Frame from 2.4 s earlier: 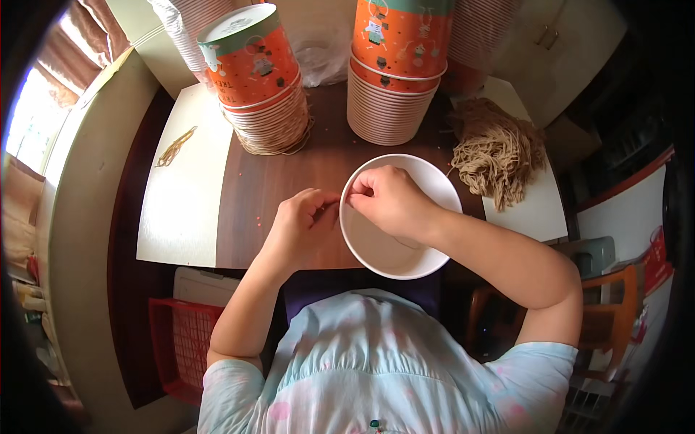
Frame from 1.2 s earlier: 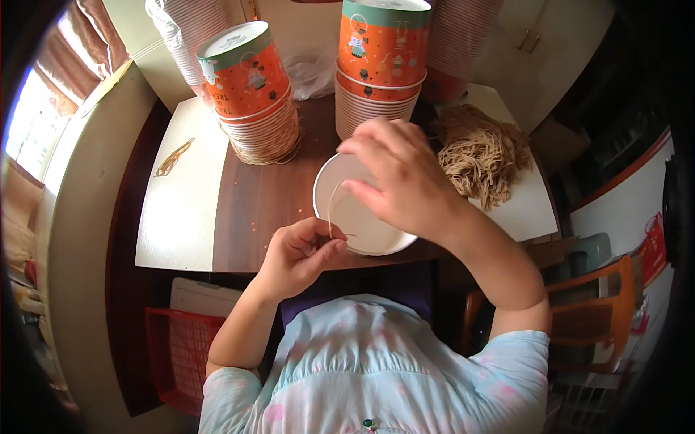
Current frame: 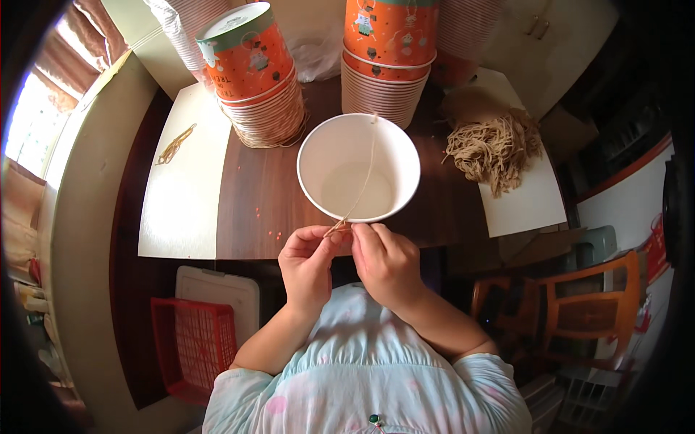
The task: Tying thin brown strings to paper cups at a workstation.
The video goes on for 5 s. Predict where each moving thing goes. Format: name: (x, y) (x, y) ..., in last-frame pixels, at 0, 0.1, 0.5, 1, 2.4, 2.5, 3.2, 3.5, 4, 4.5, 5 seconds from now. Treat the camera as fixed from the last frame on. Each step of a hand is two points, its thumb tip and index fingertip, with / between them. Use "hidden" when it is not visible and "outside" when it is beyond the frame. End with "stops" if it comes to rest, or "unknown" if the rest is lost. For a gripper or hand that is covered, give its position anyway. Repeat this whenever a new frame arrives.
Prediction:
orange and green paper cup: (358, 168) (351, 166) (318, 165) (312, 166) (321, 168) (322, 168) (323, 162) (322, 164) (313, 162) (303, 166) (290, 172)
thin brown string: (366, 182) (358, 179) (325, 172) (314, 174) (313, 185) (313, 185) (319, 177) (316, 177) (310, 175) (284, 180) (283, 176)
left hand: (331, 237)/(328, 230) (329, 234)/(327, 229) (316, 230)/(312, 227) (319, 230)/(313, 227) (320, 233)/(320, 227) (320, 233)/(320, 227) (322, 229)/(323, 222) (315, 224)/(315, 218) (328, 237)/(324, 235) (305, 234)/(298, 234) (298, 246)/(288, 245)
right hand: (359, 238)/(357, 226) (358, 236)/(356, 222) (332, 232)/(322, 225) (341, 222)/(327, 218) (355, 218)/(341, 218) (354, 218)/(342, 219) (347, 230)/(346, 221) (359, 223)/(354, 219) (345, 232)/(339, 211) (334, 223)/(331, 218) (339, 156)/(347, 108)

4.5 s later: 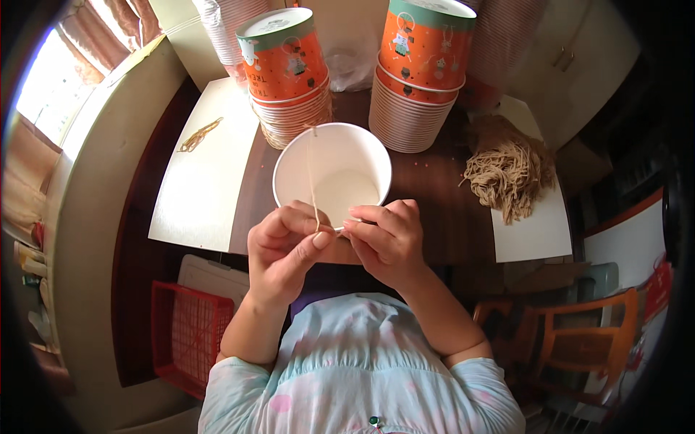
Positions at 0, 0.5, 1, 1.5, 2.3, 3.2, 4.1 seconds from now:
orange and green paper cup: (332, 174) (323, 178) (242, 129) (276, 39) (284, 57) stops
orange and green paper cup: (426, 43) (426, 43) (426, 43) (426, 43) outside (372, 205) (385, 209)
left hand: (327, 238)/(320, 237) (318, 249)/(308, 247) (174, 167)/(172, 115) (283, 49)/(224, 20) (431, 103)/(382, 53) (326, 183)/(335, 173) (321, 202)/(330, 192)
right hand: (352, 231)/(350, 226) (364, 168)/(377, 123) (338, 151)/(302, 81) (295, 26)/(295, 14) outside (463, 181)/(465, 182) (360, 201)/(361, 198)

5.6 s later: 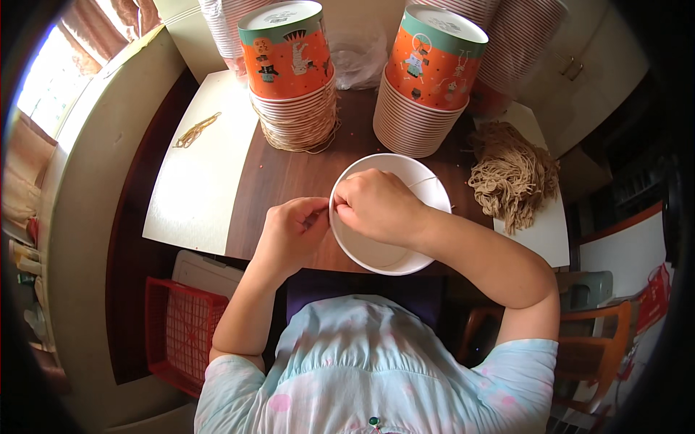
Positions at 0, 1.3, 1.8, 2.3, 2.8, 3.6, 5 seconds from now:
orange and green paper cup: (390, 215) (355, 168) (354, 169) (355, 171) (355, 169) (368, 169) (324, 166)
left hand: (324, 215)/(328, 203) (345, 254)/(351, 253) (369, 244)/(374, 240) (371, 256)/(371, 242) (368, 230)/(368, 221) (370, 243)/(370, 229) (335, 228)/(341, 230)
right hand: (343, 206)/(342, 205) (384, 238)/(392, 234) (391, 257)/(394, 247) (377, 243)/(377, 241) (382, 247)/(385, 246) (376, 246)/(379, 241) (350, 224)/(337, 225)

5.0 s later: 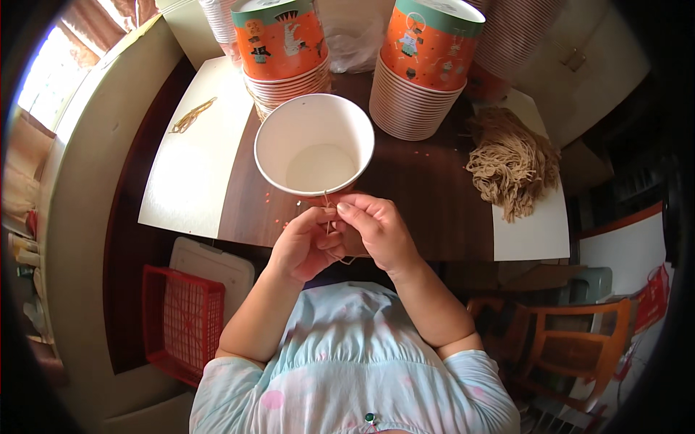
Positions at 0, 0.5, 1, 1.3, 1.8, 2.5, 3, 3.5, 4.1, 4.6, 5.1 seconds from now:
left hand: (326, 209)/(333, 211) (318, 212)/(322, 211) (320, 212)/(327, 210) (322, 214)/(328, 212) (321, 211)/(323, 205) (320, 207)/(319, 197) (325, 216)/(319, 201) (320, 212)/(320, 202) (319, 211)/(320, 201) (329, 212)/(332, 200) (334, 209)/(335, 204)
right hand: (341, 206)/(328, 206) (341, 204)/(328, 200) (339, 204)/(323, 200) (339, 205)/(326, 200) (334, 200)/(328, 198) (342, 196)/(330, 198) (339, 199)/(332, 197) (342, 193)/(333, 192) (360, 192)/(351, 195) (354, 211)/(352, 202) (357, 211)/(352, 205)

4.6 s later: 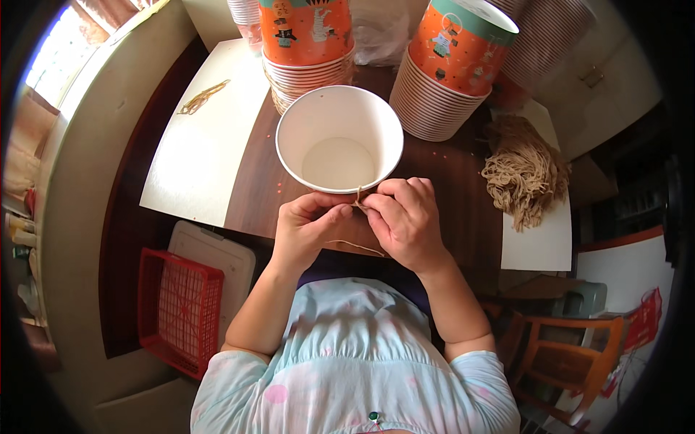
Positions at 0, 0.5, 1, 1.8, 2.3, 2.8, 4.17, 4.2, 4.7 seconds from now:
orange and green paper cup: (339, 140) (340, 136) (341, 136) (332, 134) (331, 134) (331, 135) (383, 167) (393, 170) (414, 186)
left hand: (346, 208)/(349, 195) (351, 205)/(352, 200) (340, 202)/(343, 206) (311, 211)/(315, 204) (327, 206)/(331, 200) (313, 203)/(317, 209) (294, 298)/(301, 289) (283, 282)/(289, 277) (447, 143)/(424, 149)
right hand: (371, 209)/(372, 200) (374, 210)/(371, 204) (379, 203)/(376, 195) (345, 215)/(338, 206) (350, 210)/(338, 201) (358, 205)/(348, 199) (436, 203)/(437, 201) (446, 207)/(448, 205) (420, 157)/(400, 122)

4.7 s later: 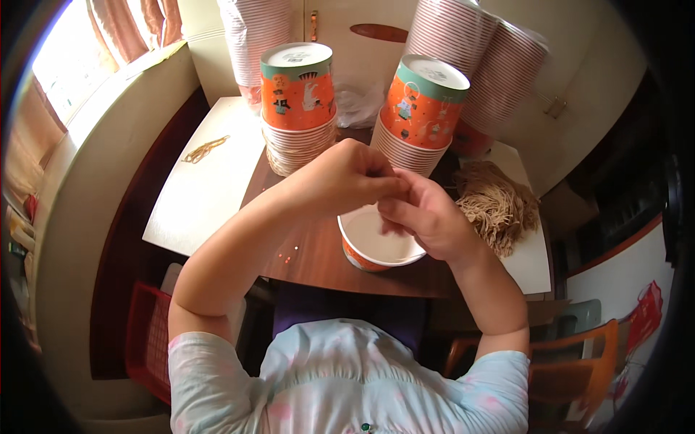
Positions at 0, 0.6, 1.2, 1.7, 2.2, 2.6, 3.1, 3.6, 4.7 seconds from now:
orange and green paper cup: (380, 230) (380, 230) (384, 225) (386, 226) (391, 232) (402, 233) (405, 234) (405, 234) (400, 233)
left hand: (403, 189)/(388, 195) (380, 204)/(366, 218) (344, 191)/(351, 188) (343, 197)/(352, 194) (349, 206)/(354, 204) (350, 215)/(357, 214) (366, 222)/(366, 209) (367, 221)/(364, 223) (348, 215)/(354, 206)
right hand: (383, 201)/(370, 176) (359, 222)/(354, 171) (365, 197)/(367, 204) (362, 196)/(365, 202) (362, 203)/(364, 210) (363, 209)/(363, 216) (384, 216)/(382, 220) (377, 221)/(377, 222) (368, 214)/(370, 222)

